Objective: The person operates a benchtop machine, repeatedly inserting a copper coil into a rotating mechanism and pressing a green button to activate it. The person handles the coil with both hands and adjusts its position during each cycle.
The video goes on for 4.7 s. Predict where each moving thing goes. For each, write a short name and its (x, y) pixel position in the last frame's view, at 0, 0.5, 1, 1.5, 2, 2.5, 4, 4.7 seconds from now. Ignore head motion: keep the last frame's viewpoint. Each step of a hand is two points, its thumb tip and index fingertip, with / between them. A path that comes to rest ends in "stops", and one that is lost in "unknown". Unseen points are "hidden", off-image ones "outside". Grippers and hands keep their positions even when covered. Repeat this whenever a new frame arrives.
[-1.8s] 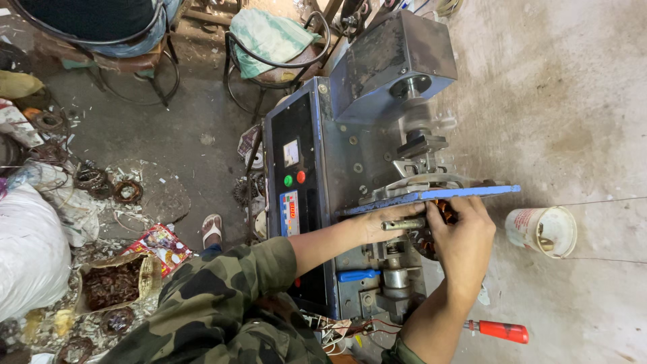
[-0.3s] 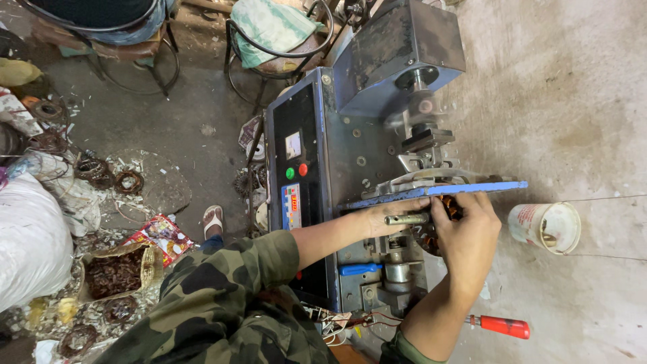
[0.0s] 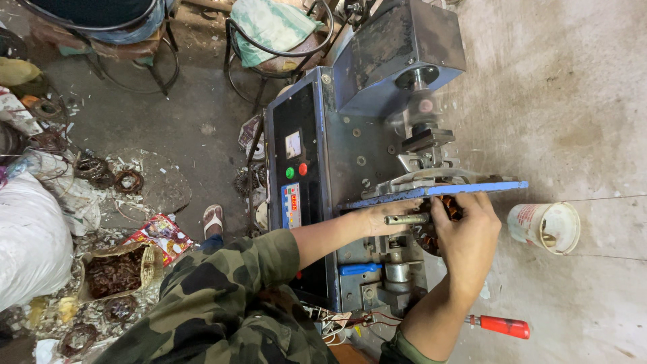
round stator with copper coils: (439, 220) (438, 220) (438, 221) (438, 221) (438, 221) (437, 221) (439, 217) (453, 220)
left hand: (418, 204)/(425, 201) (421, 204)/(428, 199) (419, 207)/(427, 201) (418, 208)/(426, 203) (421, 203)/(428, 198) (421, 206)/(430, 200) (423, 205)/(434, 202) (382, 236)/(394, 241)

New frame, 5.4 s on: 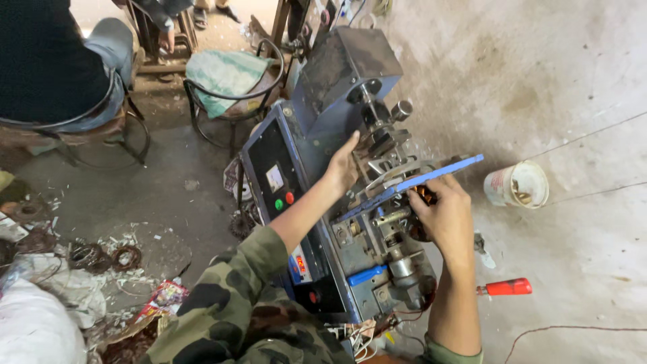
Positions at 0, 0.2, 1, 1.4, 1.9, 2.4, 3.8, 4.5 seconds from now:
round stator with copper coils: (423, 209) (422, 209) (415, 213) (415, 212) (409, 217) (408, 224) (420, 228) (424, 225)
L-shaped perforated metal winding arm: (356, 157) (345, 146) (342, 130) stops
left hand: (355, 132)/(368, 142) (354, 149)/(352, 136) (371, 243)/(376, 214) (399, 227)/(390, 196) (408, 228)/(395, 197) (393, 237)/(396, 207) (400, 205)/(411, 205) (390, 199)/(403, 205)
right hand: (412, 193)/(418, 178) (413, 192)/(420, 179) (410, 195)/(416, 180) (412, 196)/(419, 182) (412, 201)/(419, 184) (406, 221)/(435, 208) (415, 215)/(417, 203) (411, 204)/(423, 196)

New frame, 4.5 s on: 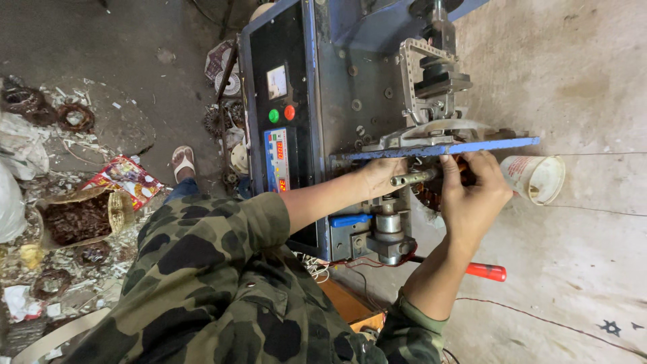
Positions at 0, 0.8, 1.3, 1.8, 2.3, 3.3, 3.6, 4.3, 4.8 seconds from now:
left hand: (406, 142)/(417, 152) (270, 122)/(261, 107) (271, 134)/(269, 112) (377, 173)/(392, 164) (423, 155)/(427, 152) (414, 157)/(420, 153) (423, 155)/(436, 147) (422, 156)/(428, 152) (421, 155)/(427, 153)

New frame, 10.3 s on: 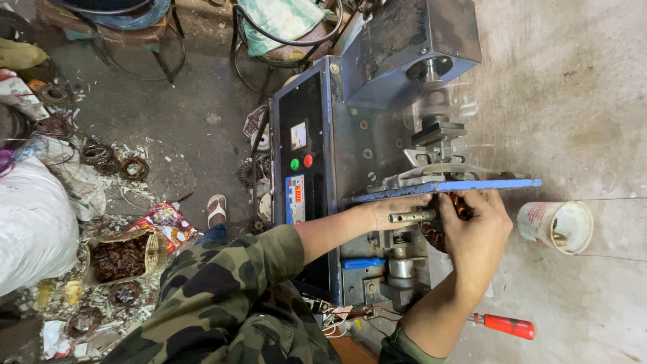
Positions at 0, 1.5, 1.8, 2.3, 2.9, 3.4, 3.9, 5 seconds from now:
round stator with copper coils: (445, 218) (445, 217) (446, 218) (445, 218) (443, 217) (446, 216) (461, 215) (454, 212)
left hand: (428, 199)/(433, 197) (426, 198)/(430, 195) (431, 200)/(440, 197) (425, 200)/(430, 198) (426, 198)/(430, 195) (426, 199)/(435, 198) (391, 258)/(406, 259) (488, 112)/(489, 79)

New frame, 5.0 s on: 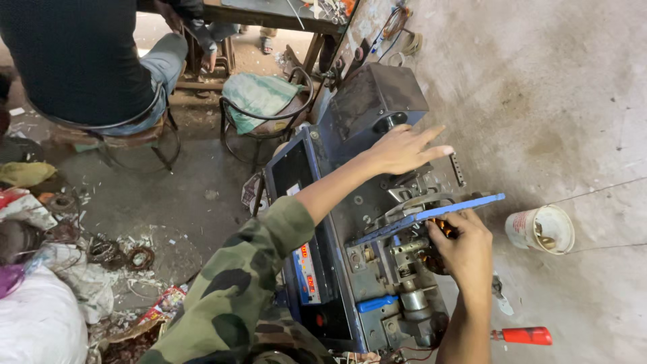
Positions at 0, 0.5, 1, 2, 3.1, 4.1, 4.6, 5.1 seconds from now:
round stator with copper coils: (438, 244) (440, 242) (436, 241) (423, 262) (422, 261) (439, 270) (435, 261) (435, 262)
L-shaped perforated metal winding arm: (450, 153) (370, 168) (444, 157) stops
left hand: (444, 153)/(439, 126) (364, 136)/(375, 152) (364, 215)/(364, 213) (416, 282)/(414, 248) (408, 282)/(415, 250) (429, 255)/(440, 250) (415, 237)/(424, 233) (413, 236)/(425, 236)
right hand: (430, 223)/(437, 211) (434, 222)/(438, 210) (430, 221)/(435, 207) (420, 244)/(423, 228) (418, 256)/(424, 249) (444, 263)/(451, 257) (439, 251)/(443, 240) (435, 248)/(441, 238)

